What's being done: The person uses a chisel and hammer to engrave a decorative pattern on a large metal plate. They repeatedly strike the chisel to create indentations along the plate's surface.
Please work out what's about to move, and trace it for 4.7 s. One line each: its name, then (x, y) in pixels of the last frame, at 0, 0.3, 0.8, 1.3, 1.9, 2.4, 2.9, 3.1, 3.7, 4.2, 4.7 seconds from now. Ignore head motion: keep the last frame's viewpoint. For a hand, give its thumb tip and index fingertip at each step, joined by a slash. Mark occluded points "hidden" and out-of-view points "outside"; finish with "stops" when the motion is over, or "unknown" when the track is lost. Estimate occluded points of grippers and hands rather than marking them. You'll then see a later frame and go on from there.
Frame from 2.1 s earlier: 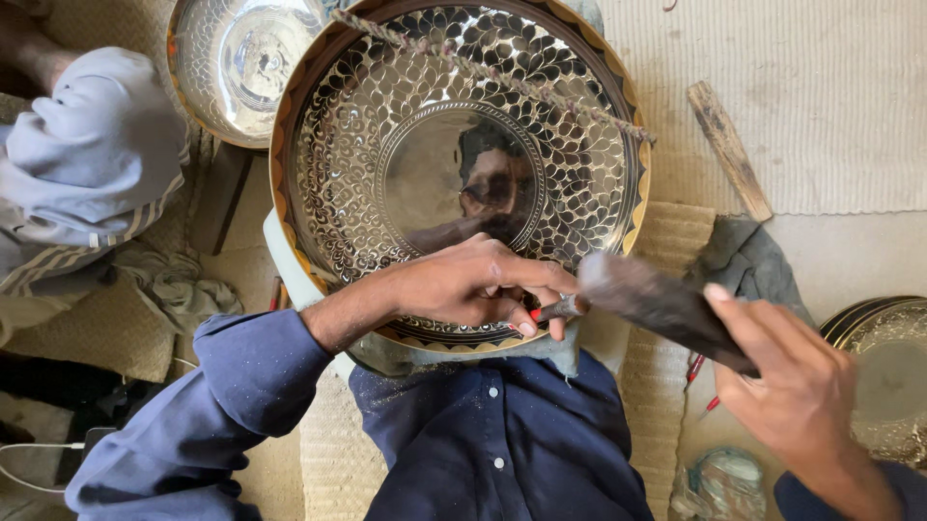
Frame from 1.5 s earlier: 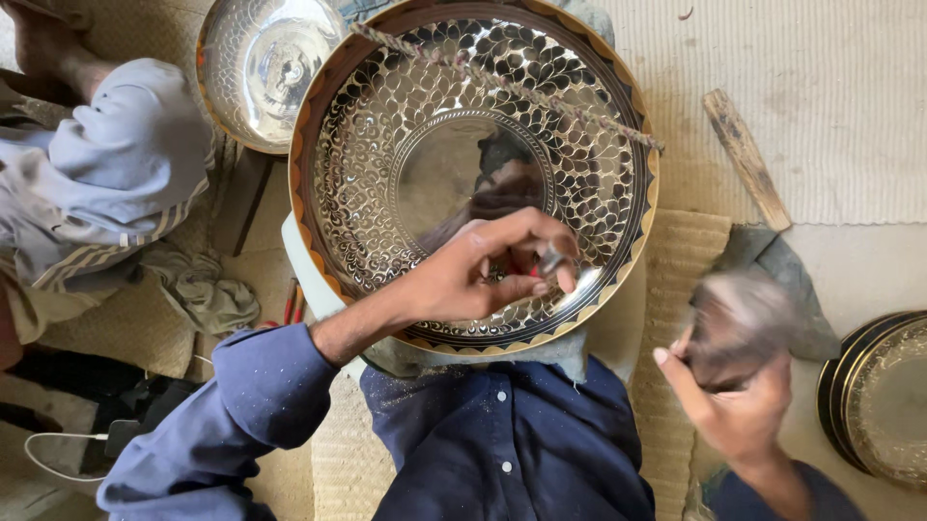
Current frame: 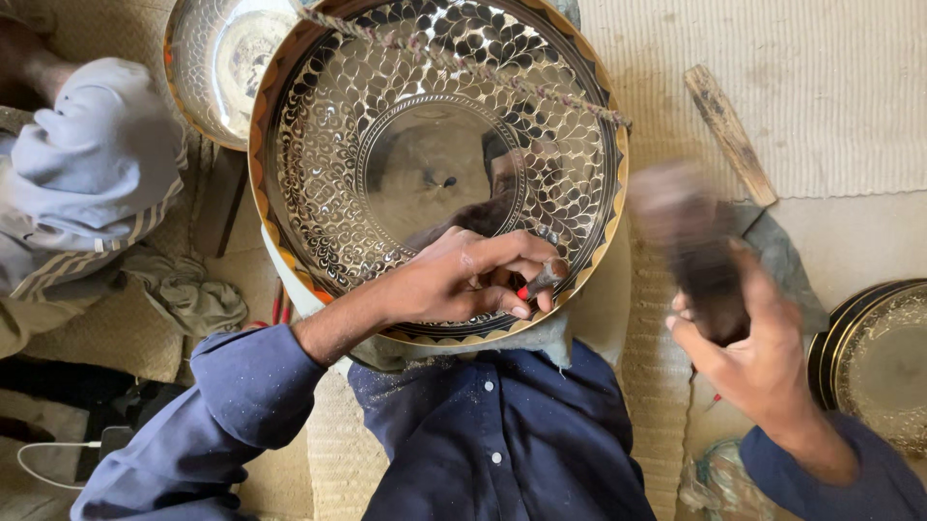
small metal chisel with red tape: (540, 281) (540, 281) (543, 283) (544, 285) (542, 276) (541, 265) (538, 268) (537, 268) (532, 263) (532, 251) (530, 254)
dark wooden mallet stick: (698, 258) (657, 265) (647, 264) (678, 250) (809, 257) (717, 186) (638, 247) (643, 248) (644, 245) (731, 169) (629, 223)
left hand: (529, 313)/(557, 264) (525, 311)/(555, 258) (531, 314)/(561, 264) (527, 315)/(559, 270) (529, 304)/(558, 256) (526, 294)/(550, 245) (523, 292)/(552, 240) (522, 293)/(549, 242) (525, 293)/(542, 249) (517, 278)/(538, 224) (521, 278)/(532, 225)
right hand: (677, 313)/(716, 246) (689, 305)/(678, 236) (683, 302)/(687, 221) (690, 307)/(674, 236) (686, 280)/(720, 260) (676, 281)/(707, 200) (688, 277)/(698, 194) (699, 282)/(701, 197) (705, 278)/(693, 198) (668, 265)/(724, 158) (692, 259)/(650, 181)

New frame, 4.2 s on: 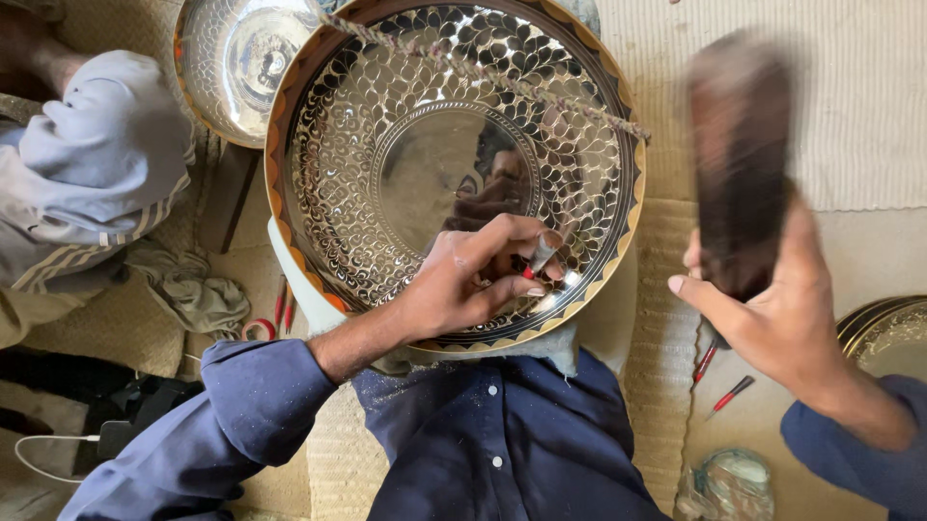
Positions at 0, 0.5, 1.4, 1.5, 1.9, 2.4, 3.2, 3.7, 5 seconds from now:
small metal chisel with red tape: (540, 256) (538, 259) (535, 259) (535, 259) (533, 256) (528, 258) (524, 258) (529, 249) (520, 303)
dark wooden mallet stick: (742, 181) (637, 231) (661, 218) (639, 233) (755, 160) (639, 235) (657, 235) (681, 188) (614, 313)
left hand: (524, 283)/(548, 229) (527, 283)/(541, 231) (534, 283)/(545, 229) (531, 287)/(543, 233) (532, 282)/(539, 227) (529, 278)/(533, 230) (524, 272)/(530, 228) (524, 272)/(528, 229) (502, 321)/(545, 296)
right hand: (675, 274)/(735, 170) (698, 269)/(661, 190) (696, 268)/(692, 175) (709, 266)/(667, 193) (704, 248)/(763, 165) (682, 256)/(688, 170) (699, 257)/(686, 170) (701, 256)/(708, 157) (647, 351)/(674, 323)

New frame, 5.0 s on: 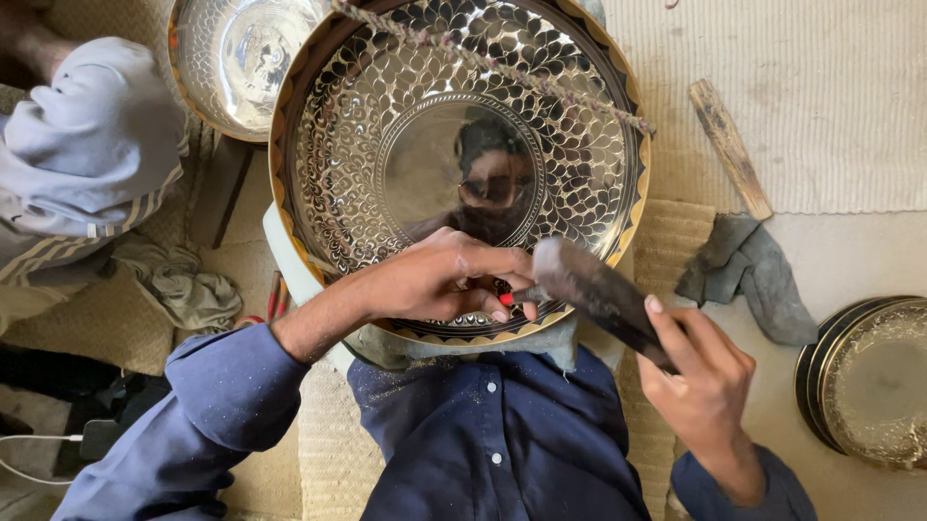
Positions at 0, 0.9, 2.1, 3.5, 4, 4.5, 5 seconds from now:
small metal chisel with red tape: (524, 295) (516, 280) (522, 283) (529, 270) (524, 275) (528, 273) (487, 258)
dark wooden mallet stick: (616, 307) (608, 270) (614, 271) (672, 206) (609, 256) (644, 242) (707, 270)
left hand: (506, 313)/(550, 288) (509, 305)/(541, 251) (511, 309)/(538, 270) (513, 300)/(542, 251) (513, 301)/(543, 249) (514, 300)/(541, 248) (501, 287)/(493, 230)
right hand: (647, 345)/(677, 316) (658, 296)/(683, 227) (657, 302)/(677, 229) (657, 291)/(657, 208) (657, 292)/(668, 212) (665, 292)/(671, 213) (613, 293)/(640, 275)

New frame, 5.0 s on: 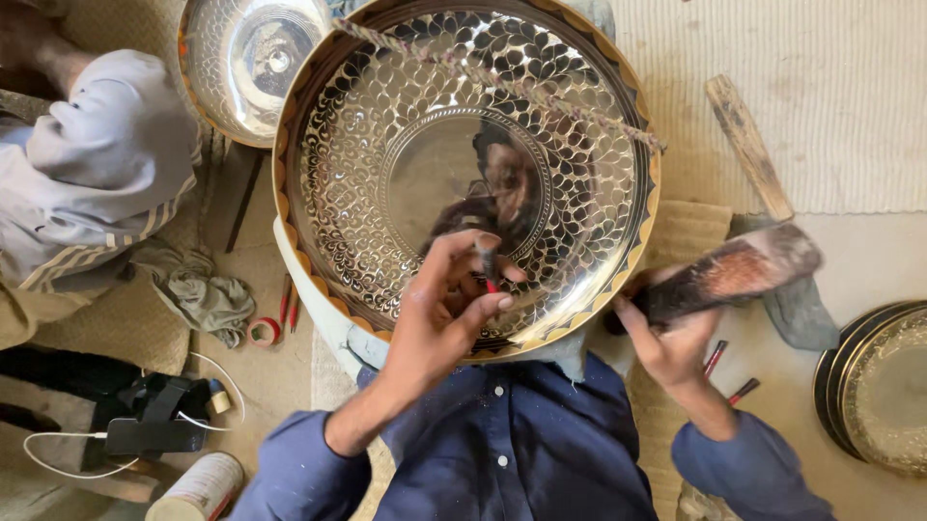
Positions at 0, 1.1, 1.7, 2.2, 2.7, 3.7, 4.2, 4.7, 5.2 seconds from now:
dark wooden mallet stick: (717, 278) (638, 252) (605, 212) (635, 254) (611, 205) (632, 250) (608, 234) (651, 255) (618, 204)
left hand: (503, 298)/(495, 241) (502, 299)/(490, 252) (496, 295)/(488, 251) (499, 295)/(490, 261) (504, 297)/(502, 250) (499, 294)/(491, 262) (499, 295)/(493, 258) (501, 297)/(497, 256) (503, 294)/(502, 257)
right hand: (620, 300)/(648, 282) (675, 271)/(622, 192) (688, 277)/(626, 203) (694, 276)/(633, 201) (691, 278)/(636, 191) (670, 275)/(624, 196) (680, 274)/(628, 200) (691, 271)/(628, 201) (690, 267)/(635, 187)

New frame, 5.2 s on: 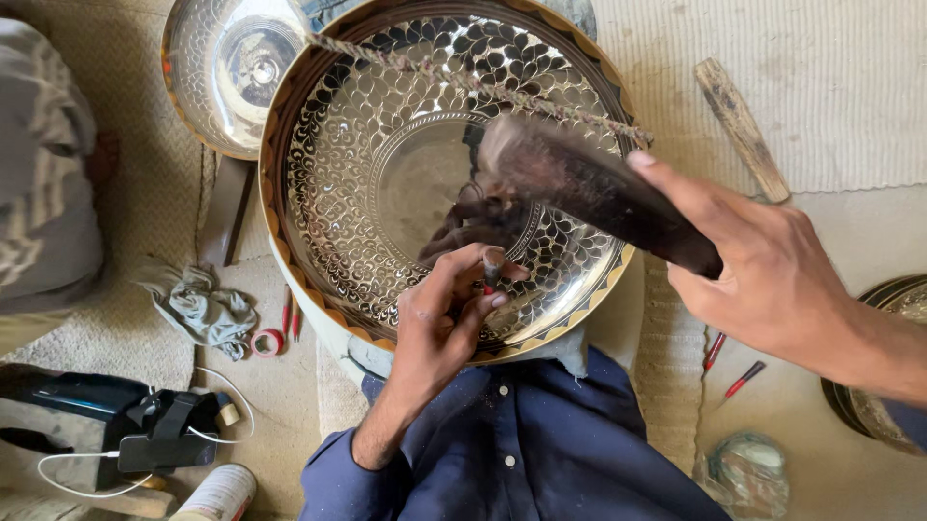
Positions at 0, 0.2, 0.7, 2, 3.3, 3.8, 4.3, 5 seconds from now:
small metal chisel with red tape: (491, 272) (491, 270) (485, 271) (477, 265) (485, 280) (449, 472) (472, 393) (500, 299)
dark wooden mallet stick: (608, 195) (607, 199) (618, 188) (586, 200) (643, 234) (779, 242) (774, 349) (750, 353)
left hand: (499, 294)/(495, 256) (493, 293)/(493, 257) (493, 292)/(486, 256) (492, 286)/(474, 250) (495, 286)/(486, 251) (429, 454)/(407, 450) outside (505, 332)/(498, 299)
right hand: (686, 255)/(624, 177) (694, 254)/(622, 186) (690, 240)/(624, 183) (666, 249)/(593, 169) (699, 255)/(612, 184) (659, 266)/(730, 192) (640, 301)/(741, 272) (619, 320)/(682, 278)

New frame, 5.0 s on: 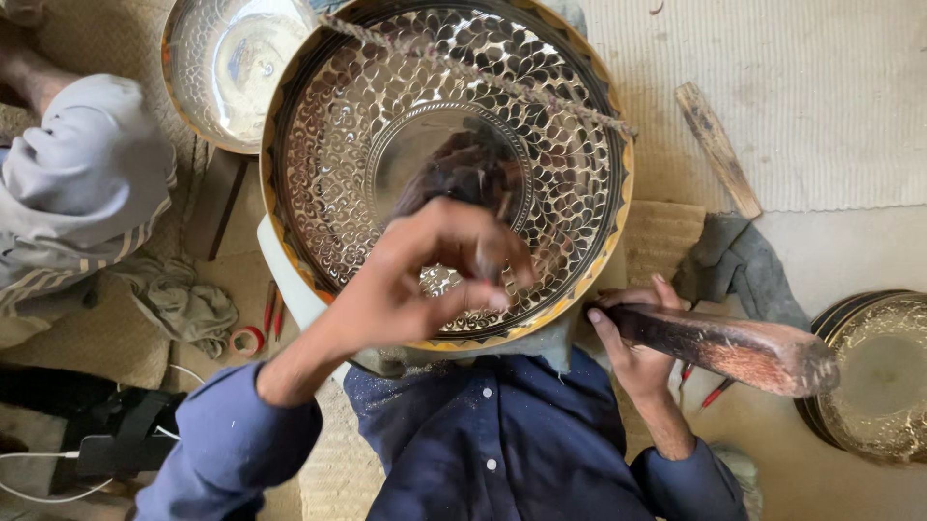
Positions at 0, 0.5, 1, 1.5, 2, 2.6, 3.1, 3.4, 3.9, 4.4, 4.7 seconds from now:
small metal chisel with red tape: (488, 266) (522, 239) (524, 240) (529, 240) (526, 241) (527, 242) (529, 229) (521, 211) (562, 277) (564, 297) (564, 297)
dark wooden mallet stick: (721, 343) (738, 258) (822, 302) (641, 205) (611, 213) (625, 223) (743, 173) (647, 212) (709, 275) (829, 377) (722, 290)
left hand: (492, 301)/(487, 264) (514, 259)/(530, 214) (508, 260)/(530, 214) (511, 257)/(540, 210) (512, 262)/(540, 224) (513, 255)/(548, 224) (521, 253)/(540, 202) (518, 239)/(539, 189) (547, 318)/(581, 261) (543, 322)/(586, 286) (542, 320)/(585, 285)
right hand: (599, 312)/(659, 271) (652, 316)/(690, 298) (703, 272)/(755, 247) (682, 265)/(656, 195) (677, 250)/(669, 168) (696, 253)/(686, 172) (689, 244)/(726, 190) (678, 250)/(706, 185) (625, 319)/(665, 287) (742, 355)/(908, 339) (704, 347)/(744, 281)

